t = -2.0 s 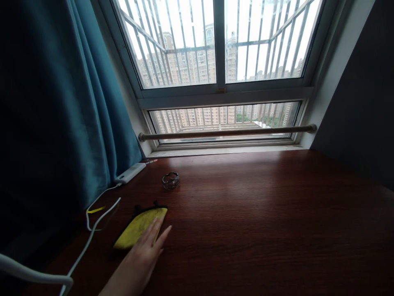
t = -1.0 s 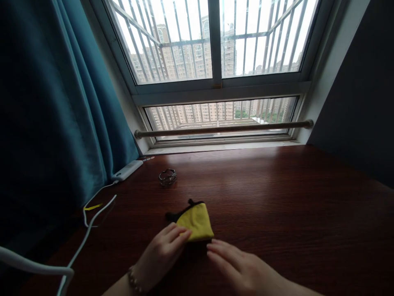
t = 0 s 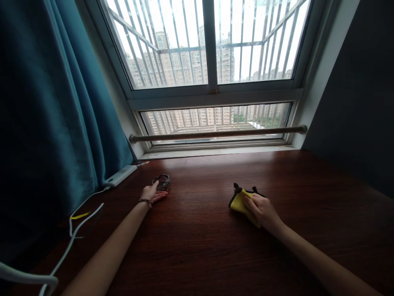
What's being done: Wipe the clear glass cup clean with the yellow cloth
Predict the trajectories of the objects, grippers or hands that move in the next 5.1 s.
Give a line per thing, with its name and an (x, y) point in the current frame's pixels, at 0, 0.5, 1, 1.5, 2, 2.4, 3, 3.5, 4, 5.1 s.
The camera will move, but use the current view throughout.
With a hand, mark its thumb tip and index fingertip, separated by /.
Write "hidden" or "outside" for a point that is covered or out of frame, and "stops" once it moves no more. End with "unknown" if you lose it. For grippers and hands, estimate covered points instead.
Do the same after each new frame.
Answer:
yellow cloth with dark trim: (244, 204) (250, 194) (241, 199) (237, 207) (243, 225) (239, 224) (240, 228) (241, 230) (240, 237) (242, 236)
clear glass cup: (162, 183) (169, 178) (228, 200) (229, 203) (231, 213) (228, 208) (226, 210) (228, 214) (225, 221) (228, 221)
left hand: (161, 181)/(160, 187) (172, 187)/(173, 181) (227, 204)/(224, 202) (228, 210)/(227, 200) (237, 232)/(230, 198) (223, 210)/(227, 197) (217, 198)/(230, 200) (232, 238)/(231, 199) (228, 237)/(233, 219) (228, 218)/(235, 212)
right hand: (246, 198)/(250, 209) (264, 187)/(257, 193) (253, 192)/(242, 193) (238, 209)/(233, 202) (239, 209)/(240, 217) (238, 208)/(237, 213) (235, 212)/(234, 217) (238, 218)/(234, 216) (233, 223)/(231, 223) (238, 216)/(244, 220)

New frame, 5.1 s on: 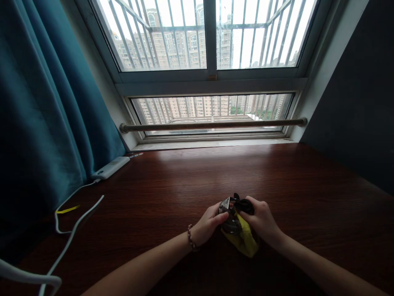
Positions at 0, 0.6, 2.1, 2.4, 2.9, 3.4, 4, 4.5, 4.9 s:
yellow cloth with dark trim: (243, 230) (245, 229) (244, 235) (243, 232) (241, 231) (242, 232) (242, 231) (244, 233) (245, 239)
clear glass cup: (228, 215) (229, 210) (228, 217) (229, 211) (226, 212) (228, 214) (230, 211) (228, 216) (229, 226)
left hand: (228, 213)/(235, 206) (234, 236)/(228, 195) (235, 247)/(231, 198) (235, 237)/(231, 196) (234, 228)/(228, 196) (232, 237)/(231, 198) (235, 238)/(231, 194) (228, 223)/(230, 202) (226, 215)/(234, 217)
right hand: (238, 210)/(244, 213) (237, 208)/(241, 209) (236, 211)/(238, 214) (237, 209)/(237, 210) (237, 208)/(238, 212) (236, 212)/(239, 213) (238, 208)/(238, 211) (236, 209)/(243, 214) (236, 218)/(241, 218)

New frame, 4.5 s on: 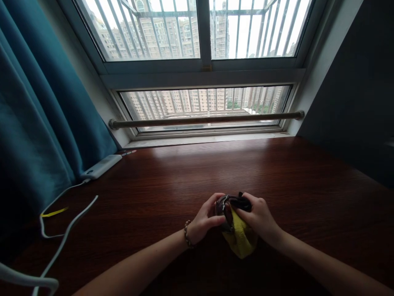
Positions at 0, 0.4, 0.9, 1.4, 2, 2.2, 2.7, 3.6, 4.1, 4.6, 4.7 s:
yellow cloth with dark trim: (241, 230) (243, 236) (243, 210) (222, 219) (223, 218) (223, 222) (225, 210) (244, 200) (234, 206) (222, 209) (223, 209)
clear glass cup: (225, 213) (226, 224) (224, 197) (218, 202) (216, 203) (215, 206) (215, 201) (218, 201) (222, 201) (214, 201) (215, 202)
left hand: (225, 220)/(227, 198) (223, 212)/(231, 214) (223, 207)/(219, 186) (225, 209)/(220, 189) (231, 225)/(220, 190) (232, 234)/(223, 192) (232, 224)/(215, 187) (225, 221)/(211, 187) (231, 219)/(212, 186) (231, 224)/(216, 188) (233, 229)/(218, 191)
right hand: (233, 206)/(240, 210) (233, 215)/(238, 215) (252, 192)/(251, 185) (227, 229)/(217, 205) (226, 223)/(222, 202) (230, 232)/(221, 215) (235, 211)/(229, 207) (251, 193)/(246, 196) (239, 197)/(231, 191) (229, 219)/(226, 192) (229, 221)/(225, 193)

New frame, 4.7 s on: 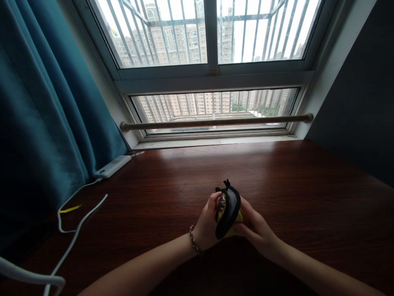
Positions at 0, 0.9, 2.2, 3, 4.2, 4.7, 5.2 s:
yellow cloth with dark trim: (229, 212) (243, 229) (243, 226) (240, 217) (237, 216) (243, 204) (260, 202)
clear glass cup: (221, 205) (229, 216) (228, 218) (234, 225) (229, 216) (243, 229) (241, 223)
left hand: (239, 233)/(224, 194) (243, 242)/(221, 199) (241, 248)/(226, 198) (244, 251)/(238, 214) (242, 242)/(228, 199) (236, 235)/(244, 230) (245, 249)/(239, 210)
right hand: (235, 225)/(232, 197) (243, 203)/(238, 211) (240, 235)/(238, 209) (244, 221)/(235, 207) (240, 222)/(234, 203) (255, 190)/(242, 194) (277, 171)/(275, 174)

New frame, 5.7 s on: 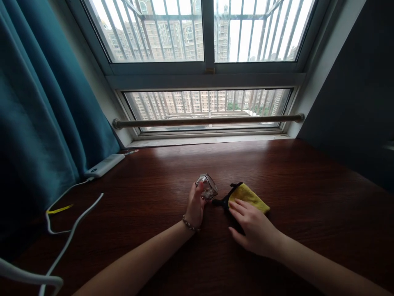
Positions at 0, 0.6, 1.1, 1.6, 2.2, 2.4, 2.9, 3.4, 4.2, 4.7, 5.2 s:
yellow cloth with dark trim: (247, 200) (244, 207) (239, 202) (241, 204) (240, 211) (241, 211) (243, 215) (242, 213) (241, 219) stops
clear glass cup: (207, 187) (219, 193) (220, 203) (227, 198) (221, 199) (222, 201) (225, 209) (224, 199) (227, 202) (226, 203) (227, 209)
left hand: (202, 182)/(206, 182) (225, 202)/(214, 183) (229, 210)/(223, 191) (229, 215)/(220, 186) (232, 220)/(215, 185) (231, 220)/(217, 185) (233, 231)/(226, 191) (225, 210)/(224, 187) (222, 207)/(223, 184) (230, 221)/(223, 186) (225, 212)/(230, 196)
right hand: (232, 227)/(228, 209) (242, 195)/(238, 195) (238, 206)/(231, 190) (243, 196)/(236, 185) (236, 206)/(233, 194) (238, 203)/(233, 193) (238, 202)/(232, 199) (239, 200)/(234, 198) (236, 202)/(236, 208) (237, 200)/(234, 203) (236, 204)/(235, 206)

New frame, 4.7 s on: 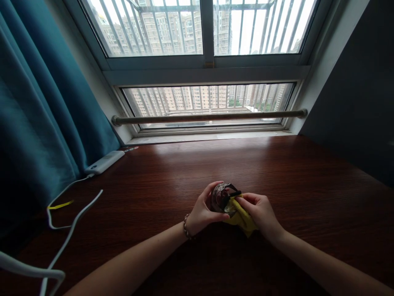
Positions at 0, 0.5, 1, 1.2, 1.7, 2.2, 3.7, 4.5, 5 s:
left hand: (228, 218)/(221, 183) (223, 210)/(229, 194) (231, 227)/(222, 184) (226, 217)/(225, 188) (220, 200)/(225, 187) (213, 189)/(228, 189) (216, 197)/(227, 190) (207, 187)/(227, 194) (222, 202)/(225, 188)
right hand: (235, 198)/(232, 201) (235, 201)/(233, 204) (236, 198)/(239, 204) (235, 197)/(236, 203) (235, 196)/(238, 202) (237, 198)/(238, 201) (237, 196)/(241, 202) (232, 204)/(239, 207) (236, 198)/(238, 202)

